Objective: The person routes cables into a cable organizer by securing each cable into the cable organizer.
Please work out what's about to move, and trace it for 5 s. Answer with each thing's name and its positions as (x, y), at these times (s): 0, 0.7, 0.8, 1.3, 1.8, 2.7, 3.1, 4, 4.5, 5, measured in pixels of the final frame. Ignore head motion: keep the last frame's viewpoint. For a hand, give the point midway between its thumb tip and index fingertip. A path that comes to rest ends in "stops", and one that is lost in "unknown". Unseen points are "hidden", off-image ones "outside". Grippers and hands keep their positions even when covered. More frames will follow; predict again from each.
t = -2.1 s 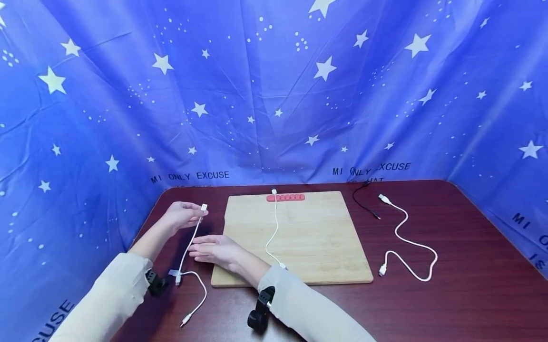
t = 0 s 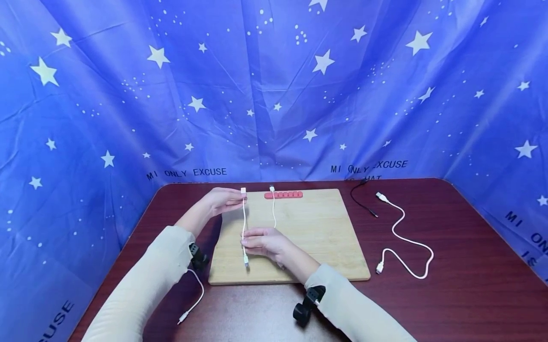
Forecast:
short white USB cable: (244, 227) (253, 225) (255, 222) (267, 217) (277, 213) (282, 206) (282, 207) (279, 209) stops
left hand: (248, 196) (258, 194) (261, 194) (271, 188) (281, 187) (281, 184) (282, 185) (283, 186) (281, 187) (278, 185)
right hand: (245, 241) (254, 241) (256, 239) (268, 234) (279, 230) (287, 223) (286, 222) (283, 223) stops

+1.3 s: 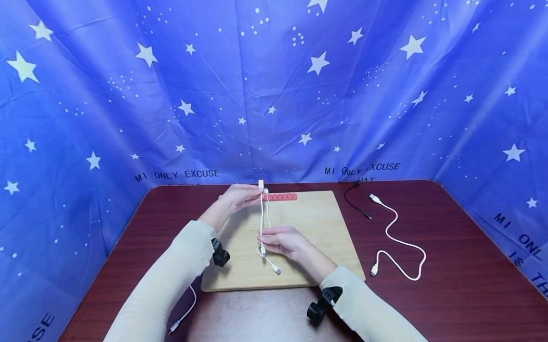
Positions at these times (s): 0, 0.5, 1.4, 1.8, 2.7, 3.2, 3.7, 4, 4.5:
short white USB cable: (262, 220) (272, 217) (276, 209) (277, 210) (273, 212) stops
left hand: (265, 190) (276, 190) (276, 186) (276, 188) (278, 188) (276, 189) (272, 188) (266, 187) (251, 191)
right hand: (263, 237) (274, 234) (282, 226) (281, 226) (278, 226) (278, 227) (278, 229) (277, 227) (268, 224)

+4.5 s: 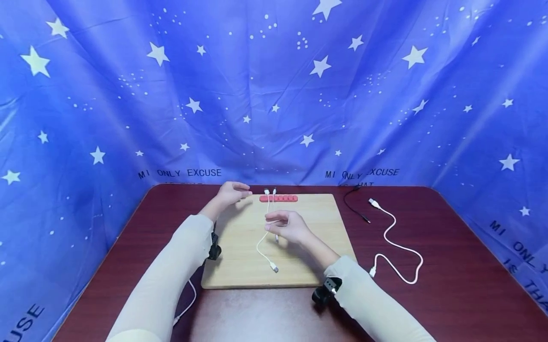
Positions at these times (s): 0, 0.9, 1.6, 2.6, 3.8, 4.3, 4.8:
medium white USB cable: (194, 293) (194, 293) (194, 293) (202, 268) (207, 254) (211, 245) (213, 239)
left hand: (253, 191) (213, 212) (187, 252) (184, 258) (203, 233) (207, 227) (212, 218)
right hand: (269, 223) (253, 230) (248, 235) (249, 236) (233, 234) (217, 239) (209, 246)

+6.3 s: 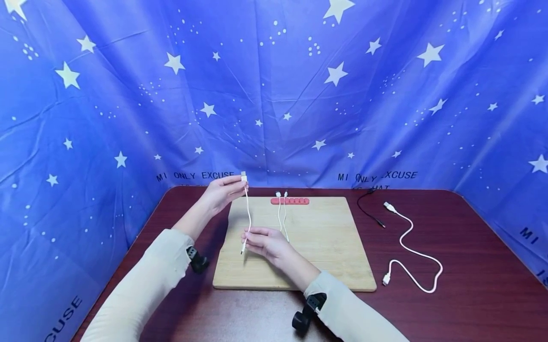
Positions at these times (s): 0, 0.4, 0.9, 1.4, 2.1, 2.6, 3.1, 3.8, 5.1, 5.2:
medium white USB cable: (249, 216) (262, 211) (277, 207) (284, 204) (291, 210) (292, 211) (291, 212) (288, 212) (285, 222) (286, 223)
left hand: (247, 182) (258, 179) (275, 176) (289, 176) (294, 184) (296, 188) (295, 191) (297, 193) (293, 196) (293, 196)
right hand: (249, 235) (263, 228) (280, 226) (291, 226) (298, 228) (297, 229) (296, 231) (295, 229) (306, 226) (309, 226)

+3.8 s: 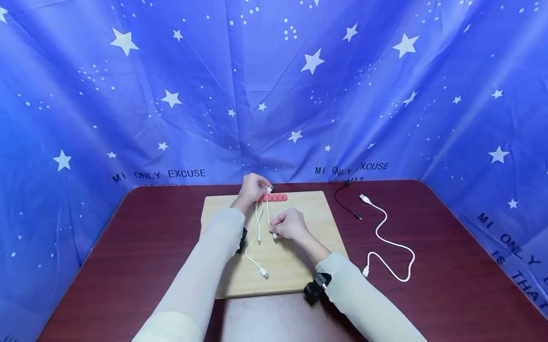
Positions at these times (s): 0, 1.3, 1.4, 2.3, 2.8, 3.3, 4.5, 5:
medium white USB cable: (268, 214) (265, 224) (265, 225) stops
long white USB cable: (406, 248) (406, 248) (406, 248) (406, 248) (406, 248) (406, 248) (406, 248) (409, 262)
left hand: (274, 190) (270, 194) (270, 194) (262, 205) (270, 216) (279, 219) (322, 221) (337, 223)
right hand: (274, 229) (285, 225) (288, 225) (305, 220) (321, 211) (342, 204) (378, 201) (379, 207)

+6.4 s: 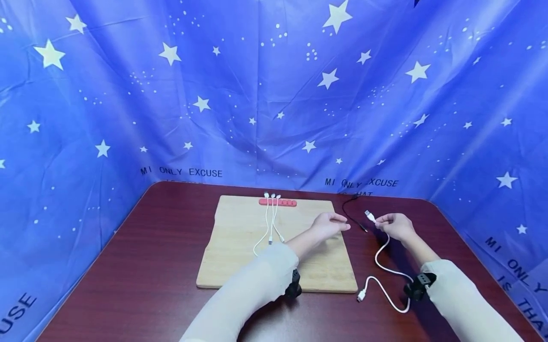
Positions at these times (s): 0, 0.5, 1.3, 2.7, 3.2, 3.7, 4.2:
long white USB cable: (402, 275) (372, 263) hidden (330, 253) (313, 246) (313, 243) (312, 238)
left hand: (354, 225) (359, 221) (365, 236) (309, 236) (298, 235) stops
right hand: (382, 225) (369, 219) (356, 198) (314, 188) (306, 189) (298, 189) (294, 189)

